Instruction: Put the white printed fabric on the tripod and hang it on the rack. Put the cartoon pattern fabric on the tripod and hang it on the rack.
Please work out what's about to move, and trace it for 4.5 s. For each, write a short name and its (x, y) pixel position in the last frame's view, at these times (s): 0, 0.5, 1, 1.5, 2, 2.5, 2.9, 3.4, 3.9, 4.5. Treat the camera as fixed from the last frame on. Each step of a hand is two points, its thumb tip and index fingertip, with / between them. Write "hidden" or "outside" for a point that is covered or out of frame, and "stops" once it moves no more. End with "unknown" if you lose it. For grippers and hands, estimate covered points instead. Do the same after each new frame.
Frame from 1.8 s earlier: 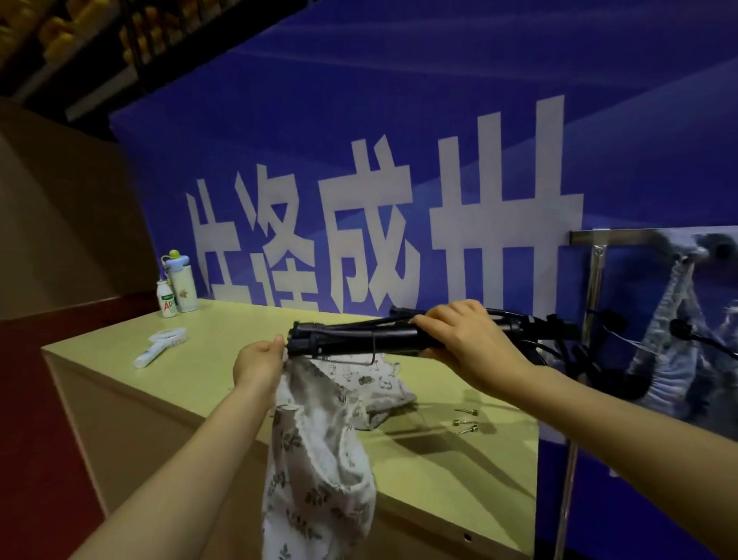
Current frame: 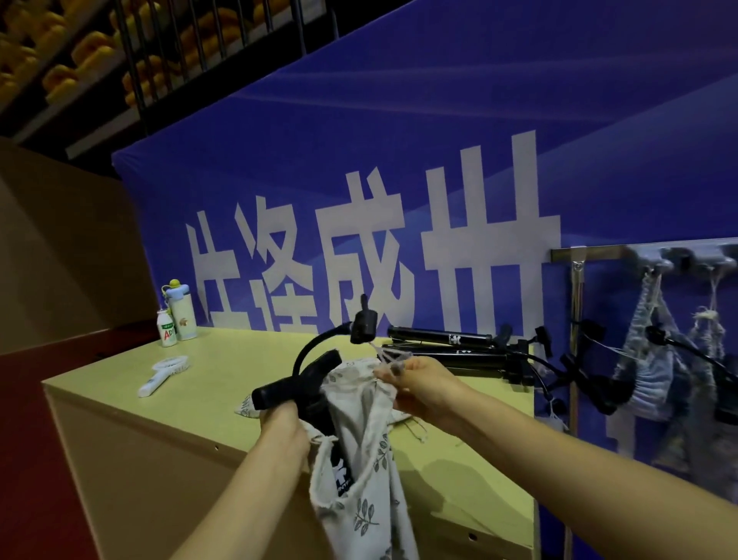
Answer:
white leaf-print drawstring bag: (363, 479) (521, 507) outside outside outside outside outside outside stops
black tripod-like hand pump: (323, 425) (480, 434) outside outside outside outside outside outside stops

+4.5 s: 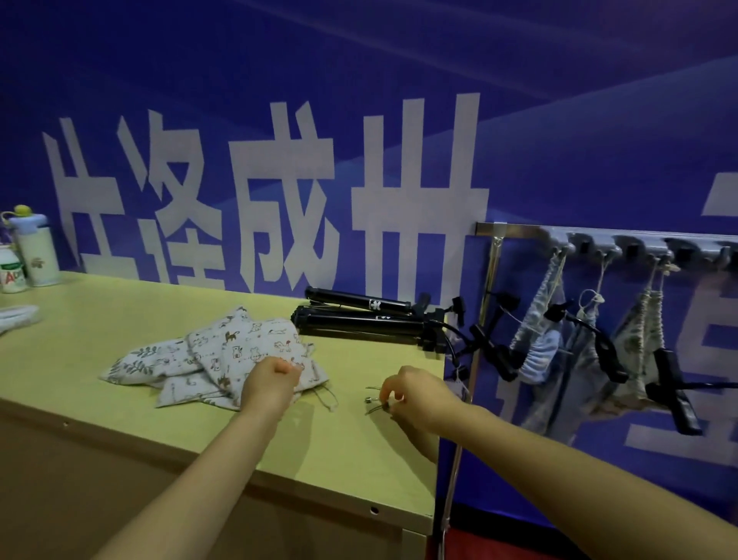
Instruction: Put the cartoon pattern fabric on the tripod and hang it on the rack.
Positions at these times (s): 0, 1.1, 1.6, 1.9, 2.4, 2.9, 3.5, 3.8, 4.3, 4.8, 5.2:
cartoon cat-print drawstring bag: (248, 350) (245, 350) (244, 346) (258, 349) (209, 341) (236, 474) (300, 419) (319, 406) (309, 397) (293, 404) (267, 406)
black tripod-like hand pump: (363, 326) (363, 326) (363, 326) (363, 326) (363, 326) (363, 326) (363, 326) (363, 326) (354, 321) (359, 296) (350, 274)
small metal inflation needle: hidden hidden (345, 366) (302, 327) hidden hidden hidden hidden hidden hidden hidden
left hand: (295, 364)/(296, 376) (273, 353)/(276, 363) (262, 330)/(261, 339) (237, 284)/(236, 293) (161, 199)/(168, 207) (215, 264)/(217, 273) (268, 285)/(274, 292) (285, 302)/(292, 308) (282, 318)/(285, 322) (256, 307)/(258, 312) (210, 311)/(206, 316)
right hand: (388, 400)/(379, 391) (369, 395)/(361, 384) (351, 365)/(346, 362) (311, 318)/(302, 324) (222, 312)/(223, 315) (226, 377)/(229, 382) (325, 281)/(315, 299) (361, 314)/(369, 310) (372, 326)/(376, 304) (367, 306)/(376, 291) (364, 286)/(368, 266)

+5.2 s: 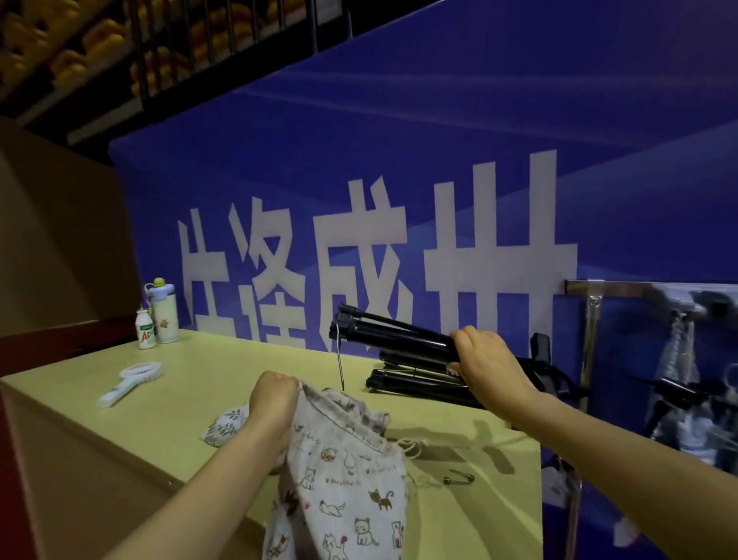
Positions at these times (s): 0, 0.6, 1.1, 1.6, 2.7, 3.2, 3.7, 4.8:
cartoon cat-print drawstring bag: (344, 485) (283, 523) (235, 545) (266, 557) outside outside outside outside
black tripod-like hand pump: (427, 345) (371, 359) (364, 377) (351, 384) (288, 378) (350, 466) outside outside
left hand: (293, 381)/(290, 387) (244, 371)/(248, 371) (235, 332)/(242, 337) (312, 345)/(315, 356) (250, 404)/(259, 394) (318, 414)/(317, 420) (598, 442)/(635, 460) outside
right hand: (442, 358)/(445, 336) (418, 362)/(408, 331) (403, 373)/(387, 347) (351, 381)/(325, 366) (374, 397)/(393, 423) (450, 360)/(438, 368) outside outside

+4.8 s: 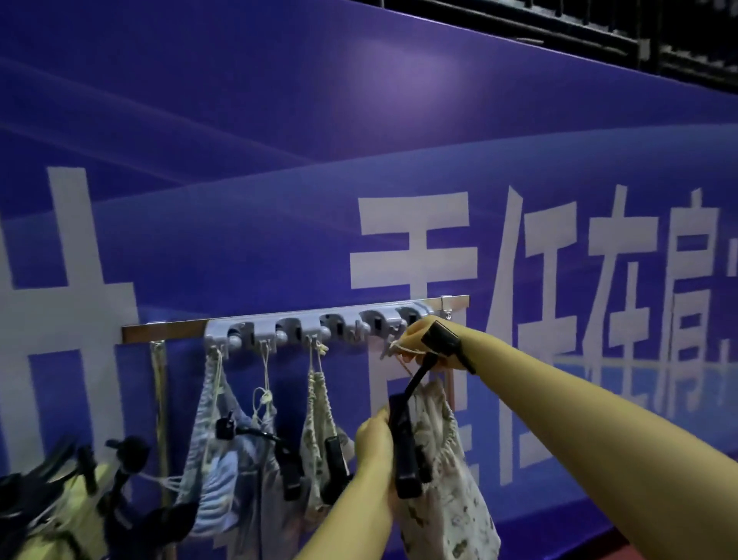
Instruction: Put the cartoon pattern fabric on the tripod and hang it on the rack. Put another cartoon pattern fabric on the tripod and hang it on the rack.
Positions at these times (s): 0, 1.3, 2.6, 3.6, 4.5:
cartoon cat-print drawstring bag: (444, 491) (366, 461) (251, 534) hidden hidden
black tripod-like hand pump: (408, 450) (349, 432) outside hidden hidden
left hand: (393, 407)/(412, 428) (329, 401)/(341, 409) outside outside unknown
right hand: (396, 342)/(403, 352) (372, 346)/(367, 346) outside outside outside

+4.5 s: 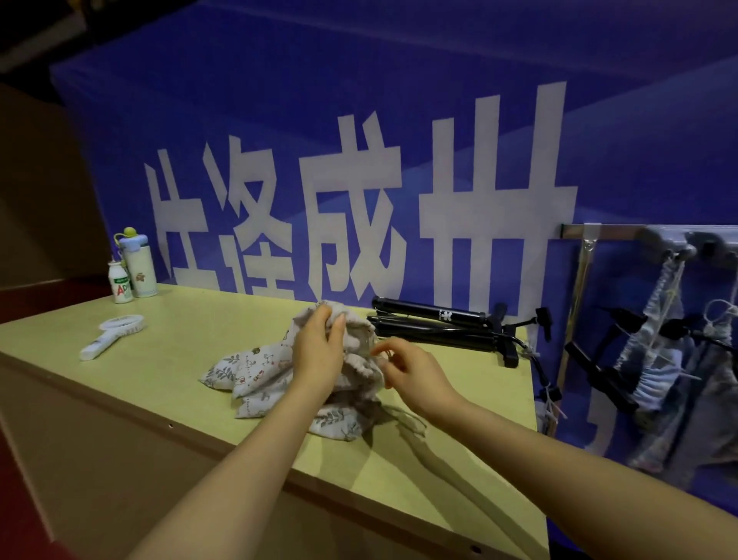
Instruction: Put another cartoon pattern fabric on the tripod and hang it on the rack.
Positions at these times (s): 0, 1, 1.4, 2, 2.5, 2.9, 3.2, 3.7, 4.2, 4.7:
cartoon cat-print drawstring bag: (306, 369) outside (247, 526) outside (318, 448) (345, 415) (345, 408) (337, 410) (298, 434) (204, 489)
black tripod-like hand pump: (441, 335) (441, 335) (441, 335) (441, 335) (441, 335) (441, 335) (422, 329) (425, 329) (401, 287) (322, 343)
left hand: (341, 311)/(341, 328) (206, 356)/(157, 381) (193, 319)/(195, 366) (235, 325)/(208, 365) (305, 294)/(306, 327) (342, 305)/(331, 323) (341, 315)/(326, 328) (329, 314)/(313, 327) (248, 312)/(237, 336) (216, 303)/(200, 340)
right hand: (376, 355)/(367, 349) (255, 386)/(248, 401) (240, 339)/(231, 348) (258, 410)/(251, 423) (338, 316)/(333, 334) (403, 328)/(412, 323) (422, 334)/(428, 320) (429, 338)/(432, 326) (409, 302)/(408, 276) (338, 339)/(316, 321)

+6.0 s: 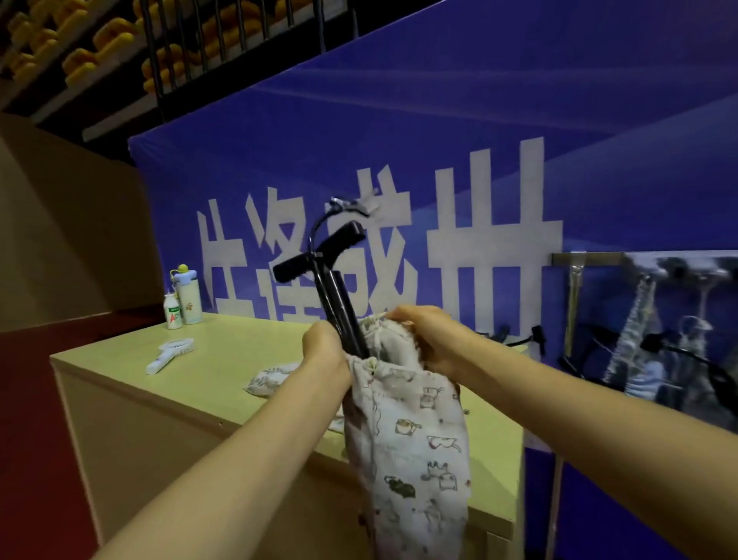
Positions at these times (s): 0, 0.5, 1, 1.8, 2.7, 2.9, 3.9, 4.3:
cartoon cat-print drawstring bag: (409, 445) outside outside outside outside outside outside hidden
black tripod-like hand pump: (344, 318) (699, 373) outside outside outside outside outside hidden
left hand: (335, 329)/(354, 325) (619, 342)/(633, 337) outside outside outside outside (552, 368)/(565, 371) (399, 396)/(397, 404)
right hand: (383, 318)/(376, 326) (665, 311)/(654, 313) outside outside outside outside (595, 338)/(599, 349) (461, 411)/(464, 400)

